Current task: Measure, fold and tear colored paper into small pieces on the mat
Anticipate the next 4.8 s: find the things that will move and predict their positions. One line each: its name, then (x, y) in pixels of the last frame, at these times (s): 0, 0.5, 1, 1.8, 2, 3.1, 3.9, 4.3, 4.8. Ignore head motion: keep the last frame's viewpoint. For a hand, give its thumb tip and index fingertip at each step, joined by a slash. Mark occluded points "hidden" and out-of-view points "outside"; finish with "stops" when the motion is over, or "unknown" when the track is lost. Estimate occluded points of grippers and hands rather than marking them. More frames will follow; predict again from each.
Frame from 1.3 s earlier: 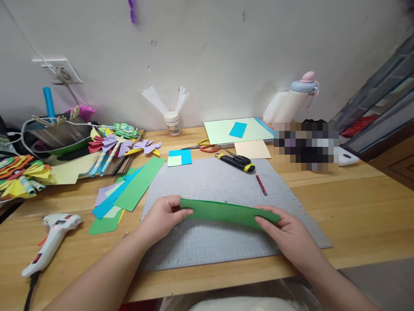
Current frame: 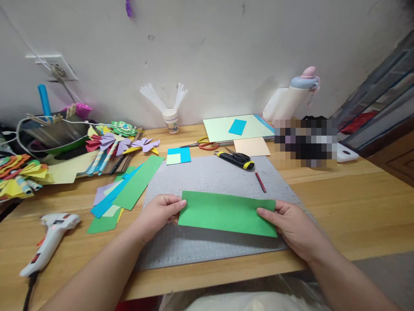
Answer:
green paper strip: (227, 213) (221, 202) (222, 208) (187, 204) (181, 196) (166, 216) (168, 212) stops
green paper strip: (227, 213) (222, 202) (223, 207) (230, 199) (236, 199) (223, 210) (223, 210) (227, 209) (259, 198)
red and black pencil: (260, 181) (260, 181) (260, 181) (260, 181) (260, 181) (211, 217) (266, 176) (229, 231) (210, 238)
left hand: (189, 202)/(176, 217) (187, 202)/(180, 213) (187, 205)/(174, 219) (164, 210)/(153, 223) (158, 209)/(149, 205) (159, 269)/(165, 254) (165, 261)/(172, 253) (167, 262)/(174, 252) (163, 263)/(170, 248)
right hand: (254, 208)/(252, 213) (255, 205)/(250, 201) (254, 203)/(249, 203) (260, 197)/(256, 196) (268, 194)/(263, 193) (217, 217)/(224, 220) (262, 173)/(263, 164) (223, 237)/(213, 226) (199, 246)/(194, 234)

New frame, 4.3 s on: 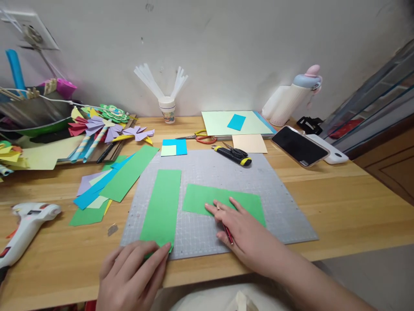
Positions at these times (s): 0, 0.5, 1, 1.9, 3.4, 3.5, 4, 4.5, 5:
green paper strip: (162, 206) (161, 205) (151, 208) (150, 212) stops
green paper strip: (223, 205) (254, 194) stops
red and black pencil: (226, 227) (206, 234) (167, 240) (171, 244) (167, 239) (167, 237) stops
left hand: (159, 257)/(167, 247) (154, 258)/(163, 243) (120, 296)/(129, 276) (115, 288)/(127, 261) (115, 287)/(125, 261) (124, 286)/(128, 261) (134, 280)/(141, 261) stops
right hand: (219, 232)/(209, 221) (195, 241)/(189, 229) (159, 258)/(156, 253) (162, 261)/(160, 253) (160, 253)/(156, 250) (161, 246)/(155, 246) (157, 251)/(155, 245) (158, 242)/(155, 244) (158, 245)/(156, 247)

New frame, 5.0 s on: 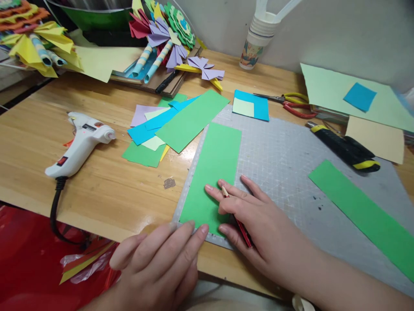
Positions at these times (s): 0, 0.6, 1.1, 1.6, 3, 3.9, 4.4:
red and black pencil: (237, 217) (236, 218) (236, 218) (237, 220) (207, 157) (220, 176) (219, 176)
left hand: (190, 249)/(203, 234) (191, 248)/(203, 234) (188, 249)/(201, 235) (181, 244)/(195, 228) (202, 233)/(202, 215) (200, 225)/(200, 207) (200, 221)/(201, 204)
right hand: (224, 223)/(223, 224) (222, 224)/(220, 223) (222, 224)/(220, 223) (223, 224)/(221, 223) (207, 143)/(183, 161) (205, 180)/(207, 185) (206, 181)/(209, 186)

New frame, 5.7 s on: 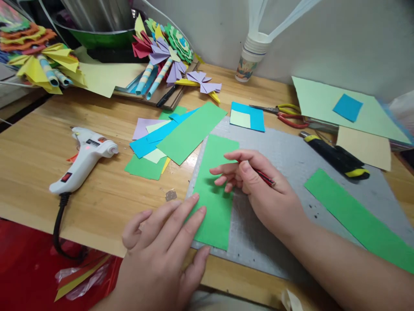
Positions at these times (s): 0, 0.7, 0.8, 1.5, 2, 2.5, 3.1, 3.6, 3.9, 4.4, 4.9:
green paper strip: (215, 187) (220, 192) (226, 189) (317, 245) (293, 220) (277, 201) (276, 203) (277, 197) (279, 196) stops
red and black pencil: (260, 175) (356, 303) outside (393, 299) (363, 268) (366, 267) (351, 274) (361, 274) (351, 259) (354, 257) (358, 258)
left hand: (207, 239)/(206, 213) (201, 257)/(221, 257) (209, 247)/(223, 247) outside/(331, 289) (315, 279)/(298, 274) (292, 198)/(279, 196) (284, 199)/(276, 197) (303, 243)/(298, 243) (311, 247)/(299, 246) (313, 246)/(300, 244) (310, 244)/(303, 245)
right hand: (241, 163)/(228, 162) (320, 287)/(297, 272) (327, 301)/(304, 284) (366, 288)/(354, 268) (344, 270)/(335, 248) (344, 266)/(342, 245) (348, 281)/(332, 267) (349, 276)/(342, 268) (338, 269)/(338, 257) (338, 262)/(344, 254) (340, 262)/(346, 254)

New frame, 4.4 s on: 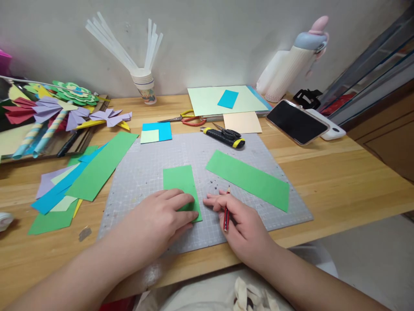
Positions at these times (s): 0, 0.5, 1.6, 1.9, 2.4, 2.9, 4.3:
red and black pencil: (227, 212) (227, 212) (225, 213) (222, 227) (215, 243) (190, 255) (227, 244)
left hand: (193, 220)/(199, 221) (192, 220)/(199, 222) (192, 221)/(200, 221) (179, 217)/(199, 218) (168, 209)/(196, 217) (172, 211)/(195, 216) (187, 206)/(174, 185)
right hand: (225, 221)/(214, 214) (224, 220)/(214, 214) (225, 221)/(213, 217) (223, 233)/(212, 235) (217, 244)/(206, 247) (188, 260)/(181, 256) (224, 247)/(205, 226)

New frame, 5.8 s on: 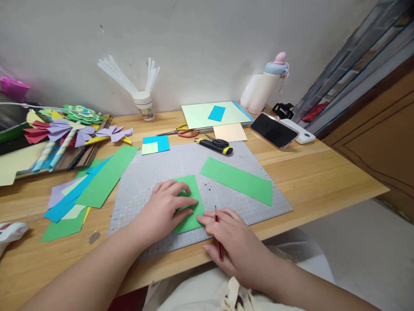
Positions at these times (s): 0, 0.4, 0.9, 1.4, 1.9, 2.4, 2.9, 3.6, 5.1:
red and black pencil: (218, 234) (219, 234) (219, 233) (219, 233) (219, 233) (222, 212) (213, 205) (213, 206) (213, 190)
left hand: (190, 208)/(198, 205) (191, 207)/(184, 193) (192, 207)/(189, 194) (190, 199)/(196, 199) (190, 199)/(196, 199) (190, 198)/(196, 191) (191, 210)/(201, 215) (212, 246)/(211, 220) (201, 227)/(205, 209)
right hand: (211, 242)/(204, 238) (211, 241)/(205, 240) (210, 241)/(207, 239) (211, 241)/(206, 237) (211, 241)/(207, 238) (211, 223)/(207, 216) (217, 207)/(199, 201) (217, 209)/(199, 202) (213, 193)/(213, 197)

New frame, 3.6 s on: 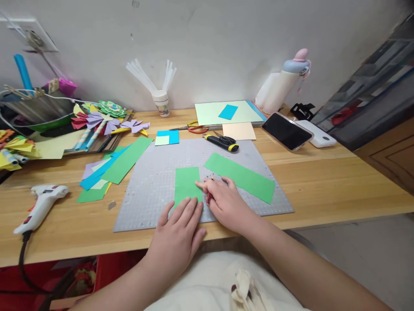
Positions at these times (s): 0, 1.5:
red and black pencil: (210, 194) (211, 180)
left hand: (203, 226)/(206, 205) (197, 211)/(203, 196)
right hand: (213, 197)/(197, 189) (211, 183)/(210, 185)

